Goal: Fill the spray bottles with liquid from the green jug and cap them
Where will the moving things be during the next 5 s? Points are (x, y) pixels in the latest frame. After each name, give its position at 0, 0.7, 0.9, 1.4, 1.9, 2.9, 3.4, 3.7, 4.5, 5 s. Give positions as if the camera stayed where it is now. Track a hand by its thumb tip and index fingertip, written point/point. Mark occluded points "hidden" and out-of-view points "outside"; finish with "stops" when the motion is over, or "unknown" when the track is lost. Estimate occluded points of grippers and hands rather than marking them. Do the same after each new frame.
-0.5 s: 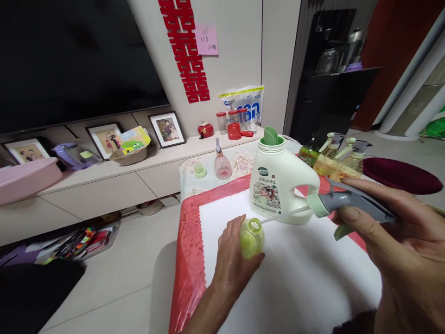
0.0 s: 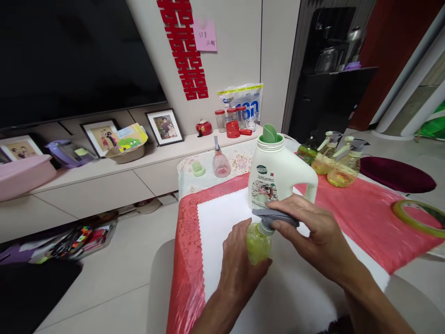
gray and green spray head: (273, 219) (256, 220) (258, 221) (258, 223) (258, 225) (250, 226) (248, 227) (247, 226) (251, 220) (253, 221)
left hand: (263, 260)/(252, 221) (262, 260)/(251, 220) (263, 260)/(253, 226) (258, 236)/(253, 221) (251, 230)/(254, 222) (247, 231)/(245, 223) (247, 230)/(245, 225) (246, 230)/(243, 225) (244, 229)/(233, 215) (245, 228)/(231, 213)
right hand: (275, 220)/(266, 206) (265, 224)/(251, 214) (264, 223)/(255, 212) (260, 227)/(254, 201) (260, 223)/(253, 219) (251, 239)/(254, 227) (254, 238)/(255, 229) (252, 242)/(254, 232) (248, 243)/(249, 226) (248, 242)/(248, 227)

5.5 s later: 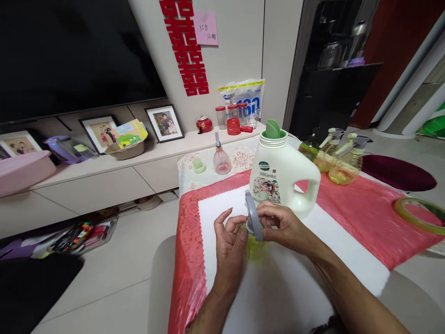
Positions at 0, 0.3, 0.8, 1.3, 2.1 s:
left hand: (243, 226)/(231, 212) (248, 231)/(239, 221) stops
right hand: (251, 235)/(248, 225) (255, 235)/(248, 226) (253, 236)/(254, 233) (253, 239)/(252, 232) (249, 240)/(256, 234)

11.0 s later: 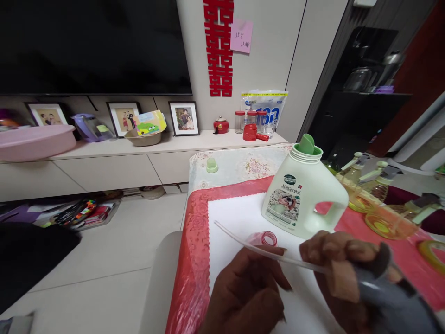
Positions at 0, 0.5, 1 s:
gray and pink spray head: (379, 286) (235, 199) (242, 201)
left hand: (273, 279)/(277, 262) (202, 205)/(206, 204) (228, 205)/(229, 204)
right hand: (350, 304)/(339, 256) (361, 220)/(374, 200) (348, 204)/(356, 192)

